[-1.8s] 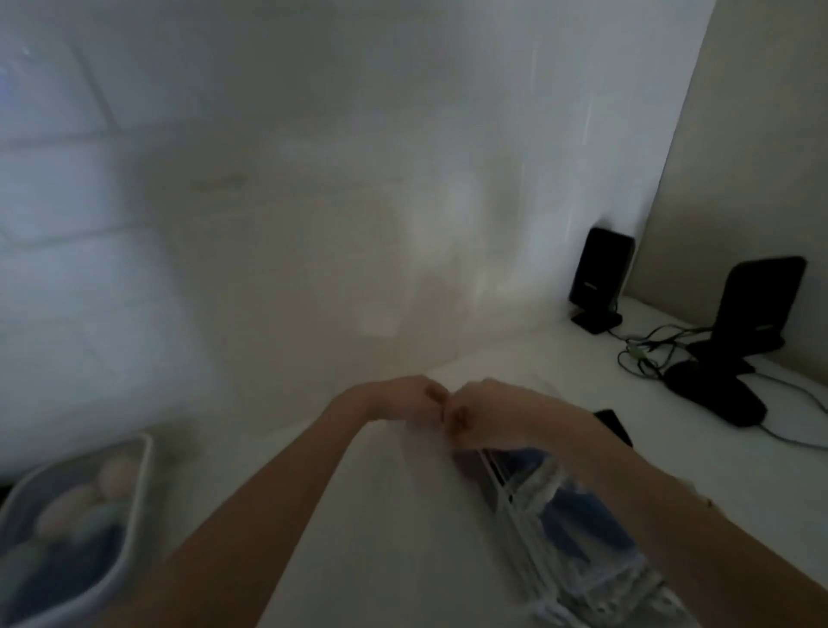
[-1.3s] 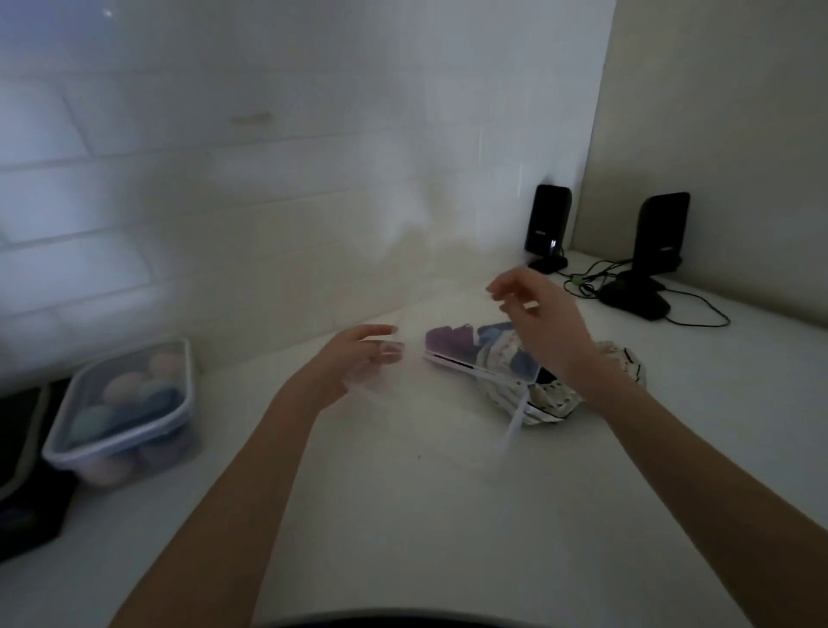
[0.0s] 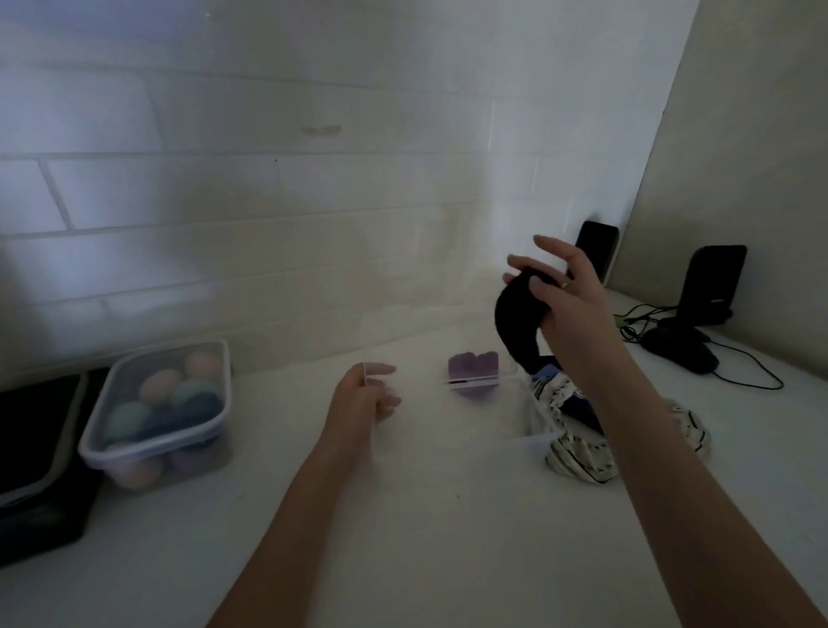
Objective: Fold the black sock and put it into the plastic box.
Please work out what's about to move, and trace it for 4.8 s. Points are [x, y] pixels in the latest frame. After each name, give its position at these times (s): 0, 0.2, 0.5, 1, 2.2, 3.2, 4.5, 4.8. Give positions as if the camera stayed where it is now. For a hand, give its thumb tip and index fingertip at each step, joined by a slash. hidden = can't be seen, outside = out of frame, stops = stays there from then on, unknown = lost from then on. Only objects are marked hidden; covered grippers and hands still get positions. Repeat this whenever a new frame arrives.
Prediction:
black sock: [519, 317] [477, 338] [465, 337] [442, 325] [428, 343] [432, 343] [397, 467] [399, 468]
left hand: [383, 397]/[395, 371] [413, 367]/[385, 317] [467, 341]/[453, 311] [446, 352]/[421, 335] [417, 324]/[428, 318] [437, 356]/[427, 324] [379, 384]/[373, 417] [380, 384]/[372, 418]
right hand: [531, 284]/[530, 245] [502, 294]/[493, 248] [475, 295]/[459, 251] [439, 328]/[428, 316] [431, 329]/[444, 329] [436, 324]/[444, 317] [394, 466]/[378, 445] [383, 461]/[376, 441]

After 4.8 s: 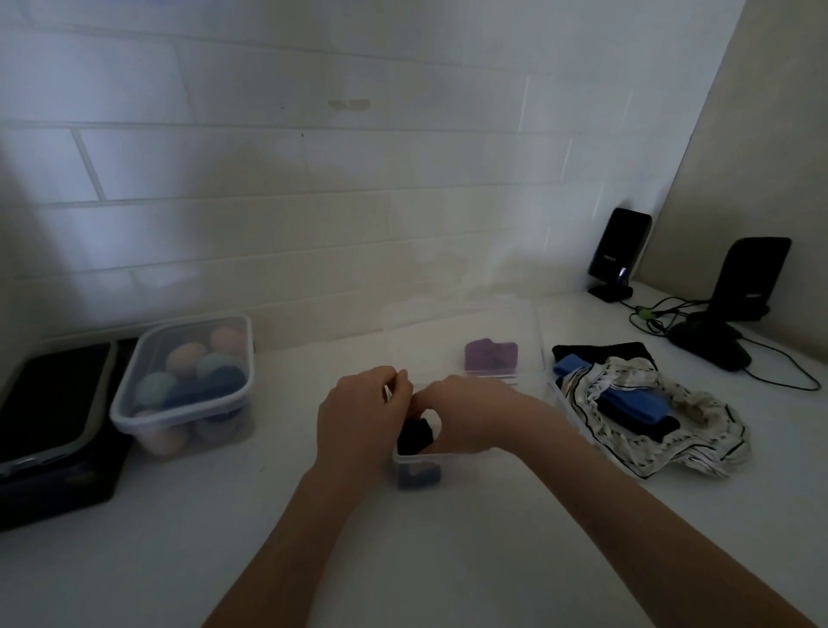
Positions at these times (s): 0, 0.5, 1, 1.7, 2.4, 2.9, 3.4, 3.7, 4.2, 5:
black sock: [603, 352] [603, 352] [603, 352] [582, 348] [534, 288] [507, 308] [493, 301] [496, 288] [481, 299] [471, 309]
left hand: [401, 365]/[392, 399] [401, 354]/[394, 387] [472, 356]/[463, 375] [516, 341]/[501, 362] [495, 310]/[497, 292] [498, 334]/[506, 315] [489, 331]/[496, 314] [487, 330]/[477, 314] [441, 287]/[467, 328] [465, 332]/[479, 307]
right hand: [402, 441]/[394, 421] [423, 426]/[408, 386] [616, 331]/[600, 321] [592, 351]/[589, 351] [517, 278]/[519, 237] [509, 276]/[497, 270] [482, 293]/[480, 276] [491, 273]/[471, 268] [470, 307]/[474, 292] [464, 297]/[465, 293]

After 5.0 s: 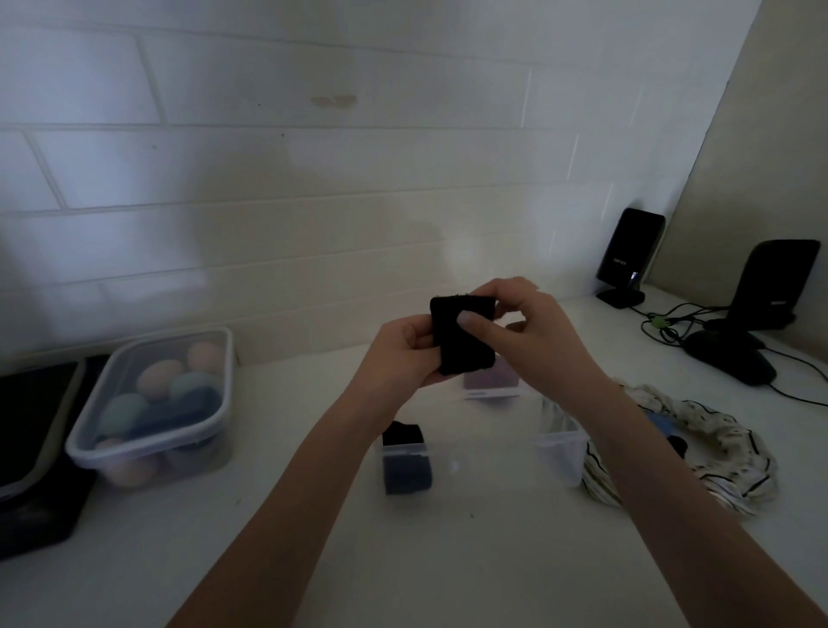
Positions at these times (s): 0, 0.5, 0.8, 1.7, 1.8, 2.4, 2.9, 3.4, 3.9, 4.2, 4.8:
black sock: [463, 333] [473, 355] [477, 416] [450, 483] [448, 481] [450, 482] [454, 488] [462, 484] stops
black sock: [677, 445] [677, 445] [677, 445] [677, 445] [677, 445] [677, 445] [677, 445] [638, 442] [640, 415] [657, 393] [444, 364]
left hand: [460, 351]/[475, 323] [454, 371]/[471, 355] [429, 377]/[445, 372] [409, 456]/[440, 454] [398, 465]/[442, 463] [410, 452]/[430, 452] [410, 442]/[440, 442] [401, 415]/[439, 424] [439, 431]/[473, 438] [467, 414]/[506, 419] [456, 337]/[462, 323]
right hand: [458, 312]/[460, 308] [465, 330]/[473, 316] [472, 383]/[497, 375] [441, 469]/[426, 444] [439, 470]/[425, 446] [434, 475]/[423, 452] [456, 458]/[445, 445] [640, 453]/[655, 433] [642, 408]/[653, 388] [655, 340]/[657, 315] [534, 305]/[525, 326]

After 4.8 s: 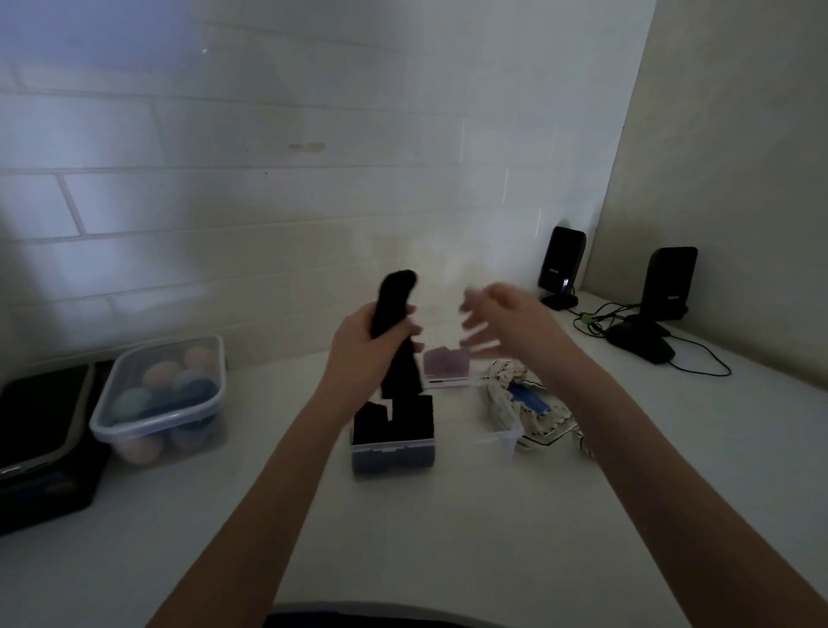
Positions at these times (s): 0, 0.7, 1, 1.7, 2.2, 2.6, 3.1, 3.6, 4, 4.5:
black sock: [414, 430] [404, 425] [400, 420] [389, 417] [379, 427] [379, 424] [384, 425] [386, 418] [391, 430] [392, 427]
black sock: [395, 333] [359, 388] [364, 399] [335, 416] [322, 402] [326, 410] [332, 411] [326, 392] [333, 386] [337, 423]
left hand: [409, 323]/[413, 312] [374, 345]/[364, 386] [393, 362]/[372, 392] [373, 372]/[346, 405] [339, 359]/[349, 387] [344, 366]/[344, 395] [350, 367]/[346, 395] [334, 351]/[353, 367] [350, 339]/[363, 361] [376, 380]/[346, 411]
right hand: [461, 293]/[460, 312] [399, 425]/[423, 427] [397, 427]/[409, 429] [405, 423]/[394, 403] [416, 428]/[394, 430] [382, 429]/[379, 411] [379, 443]/[375, 415] [391, 374]/[384, 379] [397, 402]/[393, 407] [386, 418]/[403, 401]

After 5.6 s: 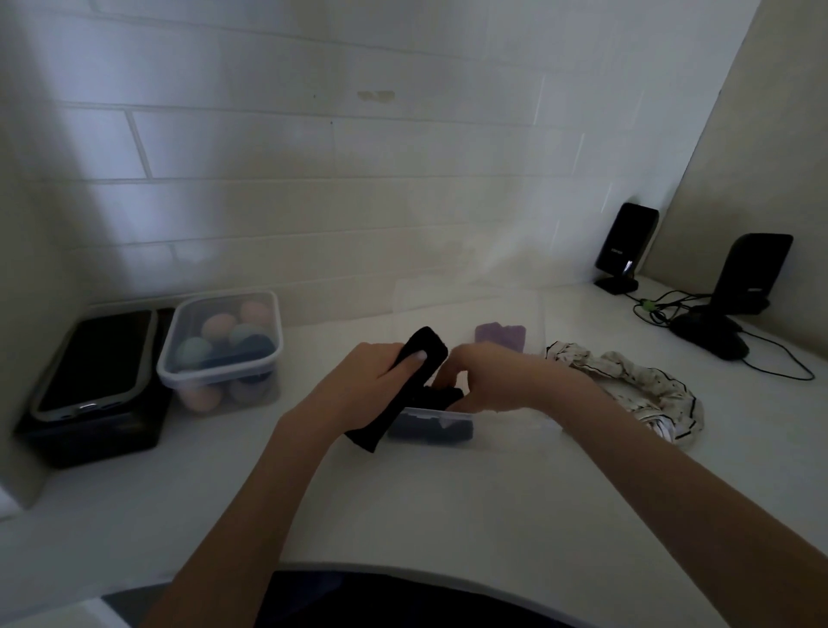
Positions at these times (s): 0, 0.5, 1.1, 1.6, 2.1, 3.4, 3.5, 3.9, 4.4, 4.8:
black sock: [444, 407] [447, 410] [469, 427] stops
black sock: [399, 388] [403, 393] [400, 384] [437, 337] [447, 327] [489, 356] [486, 356] [507, 392] [485, 406] [478, 404]
left hand: [422, 349]/[398, 381] [431, 360]/[401, 388] [429, 337]/[406, 368] [450, 295]/[448, 324] [445, 321]/[457, 309] [492, 356]/[490, 352] [494, 361]/[488, 353] [435, 372]/[443, 369] [436, 397]/[449, 396] [443, 398]/[449, 390]
right hand: [439, 406]/[430, 392] [439, 400]/[435, 394] [461, 368]/[445, 375] [432, 348]/[431, 353] [462, 369]/[442, 325] [494, 319]/[494, 311] [492, 318]/[488, 317] [497, 359]/[512, 361] [483, 382]/[486, 383] [484, 406]/[466, 391]

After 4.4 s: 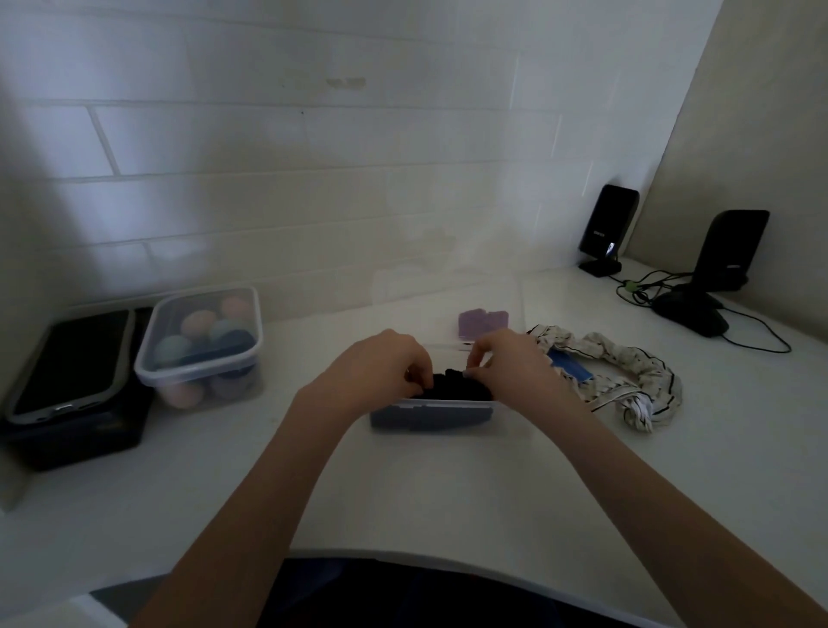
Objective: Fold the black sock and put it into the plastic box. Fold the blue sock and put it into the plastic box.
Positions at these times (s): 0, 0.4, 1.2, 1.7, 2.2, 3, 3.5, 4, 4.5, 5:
black sock: [466, 391] [459, 388] [454, 390] [482, 410] stops
blue sock: [568, 365] [568, 365] [568, 365] [568, 365] [576, 366] [595, 316] [542, 327] [525, 333] [530, 337] [552, 341]
left hand: [418, 384]/[432, 382] [425, 385]/[432, 377] [426, 383]/[426, 374] [414, 355]/[437, 363] [434, 370]/[453, 379] [581, 330]/[561, 316] [507, 319]/[517, 314] [507, 340]/[514, 323] [528, 343]/[546, 337] [516, 325]/[529, 334]
right hand: [465, 368]/[468, 368] [466, 391]/[449, 377] [448, 407]/[440, 387] [541, 318]/[536, 321] [566, 365]/[564, 360] [577, 272]/[573, 249] [526, 346]/[518, 315] [513, 320]/[507, 313] [511, 312]/[504, 310] [529, 308]/[535, 300]

